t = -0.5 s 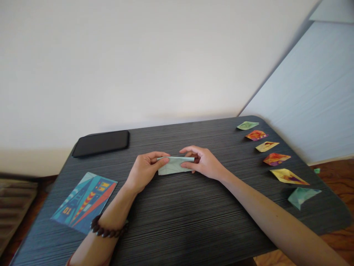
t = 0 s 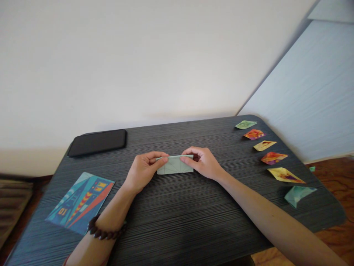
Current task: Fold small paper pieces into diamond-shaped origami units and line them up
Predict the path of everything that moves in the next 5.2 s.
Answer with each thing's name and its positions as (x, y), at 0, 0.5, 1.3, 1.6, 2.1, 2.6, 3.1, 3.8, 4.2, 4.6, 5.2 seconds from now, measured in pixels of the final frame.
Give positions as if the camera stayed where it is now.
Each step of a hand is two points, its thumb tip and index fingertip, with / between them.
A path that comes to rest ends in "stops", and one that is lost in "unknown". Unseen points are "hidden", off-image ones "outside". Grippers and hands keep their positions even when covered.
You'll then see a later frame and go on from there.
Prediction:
pale green origami paper: (175, 165) (175, 170) (177, 169) (176, 169) (176, 170) (177, 174) (173, 171) (175, 178) (179, 175) (181, 178) (174, 183)
left hand: (168, 160)/(169, 158) (172, 162)/(172, 161) (171, 162)/(171, 162) (170, 161)/(169, 163) (171, 161)/(170, 163) (174, 164)/(173, 165) (170, 162)/(168, 163) (172, 169)/(174, 170) (165, 170)/(170, 170) (162, 173)/(171, 172) (173, 172)/(175, 173)
right hand: (182, 159)/(182, 160) (179, 162)/(177, 163) (178, 161)/(178, 165) (180, 165)/(178, 164) (179, 167)/(179, 165) (179, 165)/(179, 166) (182, 165)/(181, 167) (183, 170)/(181, 172) (188, 168)/(187, 171) (189, 169)/(188, 172) (183, 171)/(182, 175)

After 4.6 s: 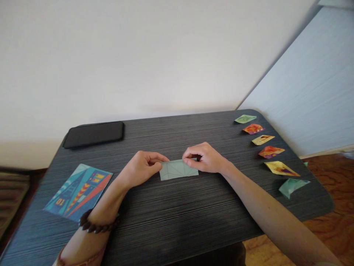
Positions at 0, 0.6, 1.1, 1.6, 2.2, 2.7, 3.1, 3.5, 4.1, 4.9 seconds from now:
pale green origami paper: (179, 170) (172, 174) (173, 169) (183, 162) (176, 172) (184, 166) (177, 170) (172, 170) (174, 158) (174, 161)
left hand: (160, 165)/(169, 165) (171, 164)/(173, 165) (168, 160)/(170, 161) (162, 160)/(163, 162) (171, 162)/(172, 166) (164, 163)/(167, 165) (170, 158)/(172, 159) (169, 159)/(169, 164) (170, 158)/(172, 150) (170, 161)/(175, 153)
right hand: (187, 161)/(187, 164) (181, 164)/(180, 167) (188, 155)/(184, 159) (191, 154)/(191, 158) (184, 161)/(184, 165) (192, 156)/(193, 160) (185, 160)/(185, 164) (191, 159)/(189, 164) (180, 153)/(182, 150) (185, 162)/(178, 158)

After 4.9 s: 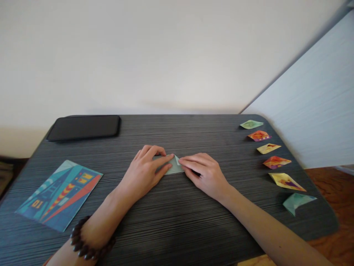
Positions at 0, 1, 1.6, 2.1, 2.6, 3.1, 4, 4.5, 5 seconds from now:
left hand: (169, 165)/(174, 156) (168, 167)/(174, 158) (170, 168)/(177, 158) (169, 168)/(176, 158) (169, 168)/(178, 157) (170, 168)/(178, 158) (170, 168)/(178, 158) (171, 168)/(178, 158) (179, 167)/(177, 158)
right hand: (186, 167)/(178, 162) (187, 163)/(182, 153) (187, 170)/(178, 161) (187, 172)/(176, 162) (187, 174)/(177, 163) (187, 174)/(176, 163) (187, 173)/(177, 165) (190, 174)/(182, 168) (190, 170)/(182, 166)

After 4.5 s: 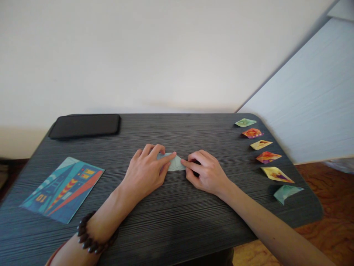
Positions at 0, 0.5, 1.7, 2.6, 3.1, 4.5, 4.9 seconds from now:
pale green origami paper: (174, 163) (177, 163) (180, 154) (178, 149) stops
left hand: (170, 163)/(176, 154) (177, 162)/(176, 154) (170, 163)/(172, 156) (177, 161)/(181, 155) (176, 163)/(180, 158) stops
right hand: (188, 168)/(181, 164) (187, 164)/(180, 161) (183, 176)/(180, 164) (187, 157)/(187, 158) (186, 156)/(190, 157) (187, 159)/(189, 157) (187, 159)/(189, 157)

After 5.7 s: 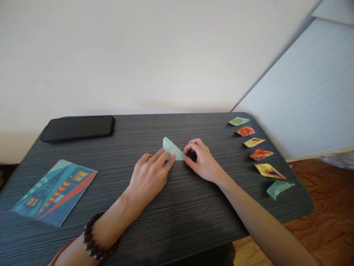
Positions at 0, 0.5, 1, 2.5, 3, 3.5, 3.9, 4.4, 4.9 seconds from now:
pale green origami paper: (173, 149) (173, 150) (174, 151) (175, 151) (174, 152) (174, 164) (172, 160) stops
left hand: (166, 166)/(175, 160) (166, 166)/(175, 159) (164, 167)/(173, 160) (167, 170)/(174, 162) (168, 170)/(174, 164) (167, 160)/(172, 148) (166, 160)/(167, 153) (165, 159)/(167, 155) (165, 158)/(168, 156)
right hand: (187, 157)/(185, 154) (190, 157)/(185, 152) (190, 157)/(185, 150) (180, 160)/(183, 149) (192, 153)/(187, 143) (177, 158)/(175, 151) (177, 164)/(175, 154) (176, 165)/(174, 155) (177, 160)/(174, 153)

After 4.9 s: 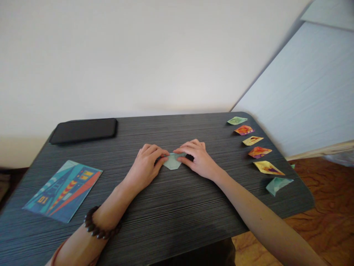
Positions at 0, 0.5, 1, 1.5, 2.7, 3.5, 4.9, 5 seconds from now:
left hand: (166, 158)/(169, 156) (158, 162)/(169, 160) (163, 168)/(169, 161) (163, 168)/(170, 161) (167, 161)/(169, 154) (167, 161)/(170, 157) (163, 158)/(166, 147) (166, 158)/(167, 150)
right hand: (178, 159)/(174, 153) (182, 160)/(176, 159) (182, 162)/(178, 161) (180, 155)/(176, 151) (178, 160)/(177, 154) (178, 158)/(179, 157) (181, 157)/(183, 154) (181, 156)/(182, 154)

